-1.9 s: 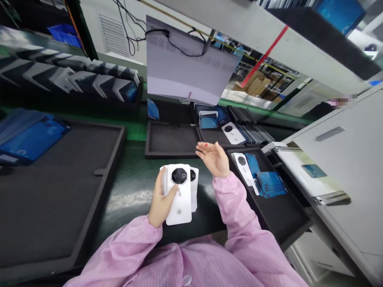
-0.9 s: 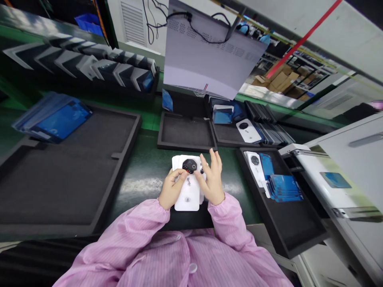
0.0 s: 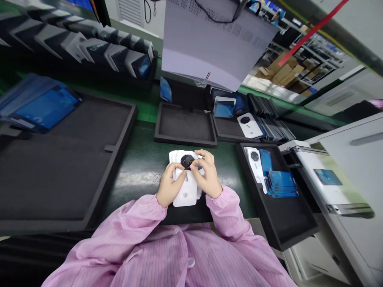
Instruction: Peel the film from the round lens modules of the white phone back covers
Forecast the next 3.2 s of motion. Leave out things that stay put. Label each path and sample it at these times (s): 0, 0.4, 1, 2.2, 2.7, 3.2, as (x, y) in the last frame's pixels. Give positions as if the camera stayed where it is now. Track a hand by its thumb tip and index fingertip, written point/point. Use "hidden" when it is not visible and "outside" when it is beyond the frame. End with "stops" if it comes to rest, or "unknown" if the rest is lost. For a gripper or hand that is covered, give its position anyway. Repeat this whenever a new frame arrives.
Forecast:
white phone back cover: (186, 180) (185, 180) (185, 179) (185, 175) (189, 189) (188, 188)
right hand: (193, 166)/(192, 169) (192, 166)/(190, 167) (191, 166)/(189, 168) (185, 163)/(188, 161) (187, 175)/(191, 169) (188, 192)/(191, 186)

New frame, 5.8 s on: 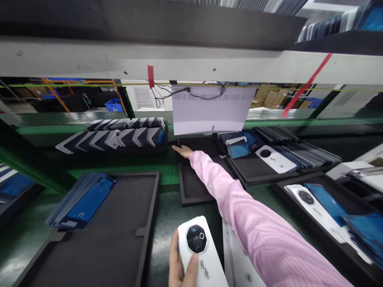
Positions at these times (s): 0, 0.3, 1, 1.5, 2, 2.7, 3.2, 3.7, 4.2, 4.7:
stack of white phone back covers: (200, 257) (208, 275) (253, 280) (242, 269) (242, 267) (243, 270) (243, 271) (240, 276) (239, 268) (242, 265)
white phone back cover: (202, 257) (210, 275) (260, 283) (247, 270) (246, 266) (246, 269) (246, 270) (249, 271) (252, 251) hidden
left hand: (192, 249)/(175, 233) (197, 252)/(178, 232) (254, 268)/(230, 229) (237, 251)/(213, 223) (239, 254)/(213, 224) (237, 254)/(214, 225) (238, 255)/(215, 225) (242, 257)/(218, 227) (234, 250)/(209, 224) (243, 264)/(231, 232)
right hand: (173, 146)/(179, 148) (193, 182)/(188, 174) (262, 246)/(264, 246) (253, 266)/(259, 273) (256, 272)/(272, 271) (254, 273)/(269, 269) (251, 259)/(253, 254) (246, 247)/(247, 219) (240, 231)/(242, 216) (247, 239)/(248, 237)

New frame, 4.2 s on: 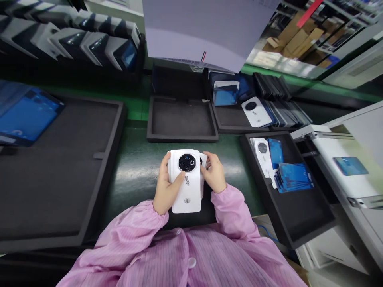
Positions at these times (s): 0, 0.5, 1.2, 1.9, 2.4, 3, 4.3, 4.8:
stack of white phone back covers: (185, 182) (188, 181) (185, 182) (186, 183) (186, 183) (176, 178) (193, 181) (186, 182)
white phone back cover: (187, 182) (190, 179) (187, 182) (187, 183) (189, 183) (201, 175) hidden hidden
white phone back cover: hidden hidden hidden hidden hidden (176, 178) (193, 181) (188, 183)
left hand: (184, 171)/(170, 153) (190, 180)/(187, 160) (185, 174)/(173, 153) (186, 175)/(174, 154) (186, 174)/(174, 154) (175, 168)/(158, 152) (191, 182)/(191, 163) (185, 174)/(174, 155)
right hand: (199, 163)/(205, 152) (199, 166)/(202, 165) (196, 183)/(210, 182) (197, 181)/(199, 182) (196, 174)/(205, 157) (205, 164)/(214, 149) (201, 169)/(204, 169) (193, 186)/(195, 187)

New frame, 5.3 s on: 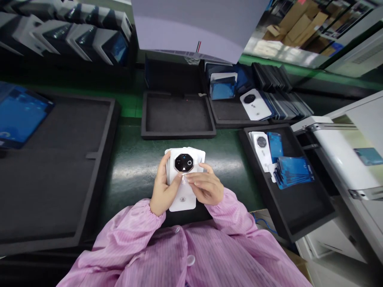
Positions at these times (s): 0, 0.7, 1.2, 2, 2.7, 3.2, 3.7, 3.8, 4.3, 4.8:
stack of white phone back covers: (181, 180) (180, 182) (178, 181) (187, 186) (183, 181) (181, 181) (180, 181) (179, 177) (181, 182) (189, 180)
white phone back cover: (183, 180) (189, 181) (195, 180) hidden hidden hidden hidden hidden hidden hidden
white phone back cover: hidden hidden (179, 182) (190, 187) (185, 181) (184, 181) (201, 175) (215, 166) (198, 173) hidden
white phone back cover: hidden hidden hidden hidden hidden hidden (180, 181) (179, 177) (183, 182) (189, 180)
left hand: (181, 173)/(170, 153) (184, 174)/(174, 155) (180, 170)/(163, 154) (186, 178)/(177, 158) (183, 174)/(172, 155) (183, 175)/(173, 156) (180, 173)/(172, 155) (177, 170)/(166, 153) (181, 173)/(176, 156) (185, 179)/(186, 163)
right hand: (193, 182)/(193, 187) (196, 168)/(205, 148) (192, 165)/(199, 154) (193, 183)/(194, 186) (192, 188)/(191, 191) (193, 182)/(192, 186) (208, 162)/(223, 143) (224, 155)/(243, 142) (200, 163)/(202, 155) (198, 167)/(199, 169)

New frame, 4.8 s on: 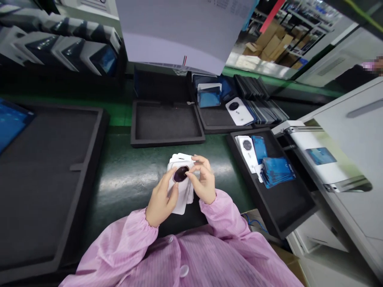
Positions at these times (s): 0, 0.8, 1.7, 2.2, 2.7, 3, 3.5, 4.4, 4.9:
stack of white phone back covers: (179, 186) (173, 187) (173, 188) (165, 183) (175, 188) (176, 188) (173, 189) (174, 190) (170, 187)
white phone back cover: (180, 186) (173, 187) (176, 188) (196, 174) hidden hidden hidden hidden hidden
white phone back cover: hidden hidden hidden (165, 182) (177, 188) (178, 188) (173, 189) (175, 190) (194, 178)
left hand: (176, 184)/(176, 168) (170, 179)/(162, 162) (174, 181)/(162, 161) (161, 174)/(140, 158) (176, 184)/(166, 161) (177, 185)/(168, 162) (173, 180)/(158, 158) (174, 181)/(160, 159) (169, 177)/(157, 158)
right hand: (188, 172)/(189, 174) (183, 192)/(179, 198) (182, 178)/(194, 156) (201, 162)/(207, 148) (185, 174)/(187, 166) (187, 175)/(187, 177) (181, 191)/(181, 191) (187, 178)/(182, 177) (202, 165)/(211, 150)

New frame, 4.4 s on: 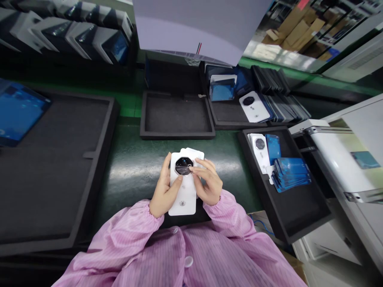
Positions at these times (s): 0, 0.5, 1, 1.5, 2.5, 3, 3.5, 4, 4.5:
stack of white phone back covers: (182, 185) (179, 182) (179, 183) (182, 186) (183, 186) (182, 185) (181, 185) (186, 205) (181, 194)
pile of white phone back covers: (199, 160) (199, 160) (199, 160) (199, 160) (199, 160) (199, 160) (199, 160) (199, 160) (194, 177)
white phone back cover: (183, 185) (202, 175) (197, 174) hidden hidden hidden hidden hidden hidden
left hand: (182, 176)/(169, 153) (178, 172)/(166, 152) (179, 172)/(165, 152) (185, 180)/(177, 157) (180, 175)/(168, 154) (181, 175)/(168, 154) (181, 174)/(168, 153) (189, 198)/(186, 172) (189, 219)/(178, 191)
right hand: (196, 174)/(191, 173) (212, 162)/(222, 147) (198, 163)/(201, 155) (194, 168)/(196, 171) (191, 186)/(189, 186) (192, 187)/(190, 187) (193, 185)/(189, 187) (192, 187)/(191, 170) (183, 175)/(188, 147)

